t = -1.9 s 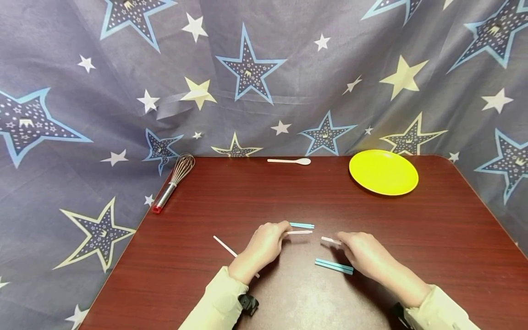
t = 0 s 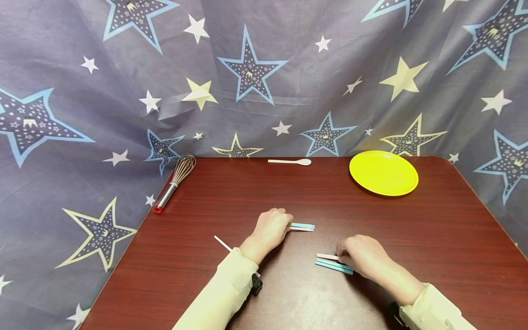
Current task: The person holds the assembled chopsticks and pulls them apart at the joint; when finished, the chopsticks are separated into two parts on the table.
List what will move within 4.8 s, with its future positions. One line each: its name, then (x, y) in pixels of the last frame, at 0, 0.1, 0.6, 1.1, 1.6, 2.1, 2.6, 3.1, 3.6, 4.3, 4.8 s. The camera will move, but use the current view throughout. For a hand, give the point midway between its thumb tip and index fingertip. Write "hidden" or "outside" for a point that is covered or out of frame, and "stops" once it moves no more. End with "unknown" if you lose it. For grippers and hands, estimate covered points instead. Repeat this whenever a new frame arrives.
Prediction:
pink chopstick tip half: (224, 244) (224, 244) (224, 244) (224, 244) (224, 244) (224, 244) (224, 244) (224, 244) (224, 244) (224, 250) (231, 255)
pink chopstick handle half: (253, 271) (253, 271) (253, 271) (253, 271) (253, 271) (253, 271) (253, 271) (253, 271) (253, 271) (244, 267) (253, 259)
left hand: (282, 228) (282, 228) (282, 228) (283, 228) (282, 226) (284, 224) (274, 231) (257, 234) (236, 239) (223, 251) (222, 251)

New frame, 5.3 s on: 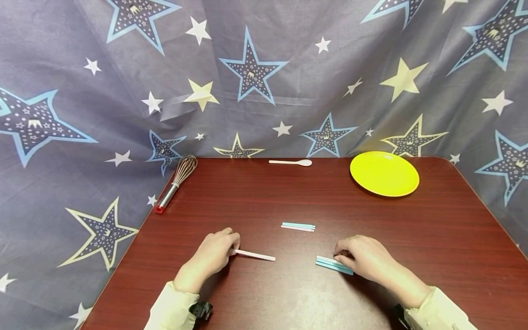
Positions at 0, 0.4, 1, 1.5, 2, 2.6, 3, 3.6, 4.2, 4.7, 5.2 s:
pink chopstick tip half: (239, 251) (247, 250) (261, 250) (277, 252) (289, 249) (296, 248) (300, 246) (301, 247) (304, 250) (308, 254) (307, 255)
pink chopstick handle half: (262, 257) (272, 253) (288, 253) (303, 252) (317, 247) (318, 248) (321, 246) (317, 247) (316, 249) (317, 253) (317, 254)
left hand: (228, 250) (236, 247) (252, 246) (267, 246) (278, 245) (288, 246) (294, 245) (299, 246) (303, 250) (306, 255) (307, 255)
right hand: (329, 256) (329, 256) (328, 257) (328, 257) (327, 249) (321, 251) (319, 254) (314, 252) (313, 253) (314, 256) (315, 257)

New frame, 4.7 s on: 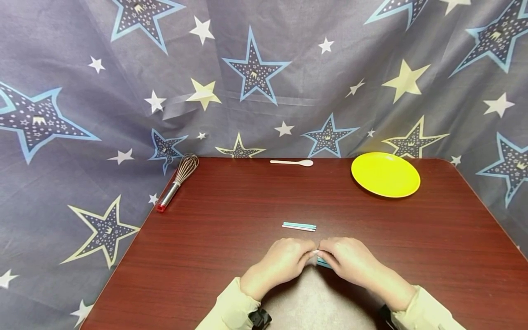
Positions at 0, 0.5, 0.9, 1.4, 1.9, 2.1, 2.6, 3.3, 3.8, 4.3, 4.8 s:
pink chopstick tip half: (313, 252) (313, 253) (313, 253) (312, 253) (314, 252) (314, 252) (307, 247) (296, 236) (294, 235) (299, 233) (303, 231)
pink chopstick handle half: (318, 252) (319, 254) (319, 254) (318, 254) (319, 253) (319, 252) (324, 245) (333, 241) (333, 246) (330, 250) (329, 253)
left hand: (308, 255) (309, 254) (308, 254) (306, 255) (307, 253) (307, 253) (300, 248) (288, 239) (283, 233) (287, 232) (292, 231)
right hand: (315, 255) (316, 257) (315, 256) (315, 256) (316, 256) (316, 255) (321, 251) (328, 240) (330, 249) (329, 250) (328, 254)

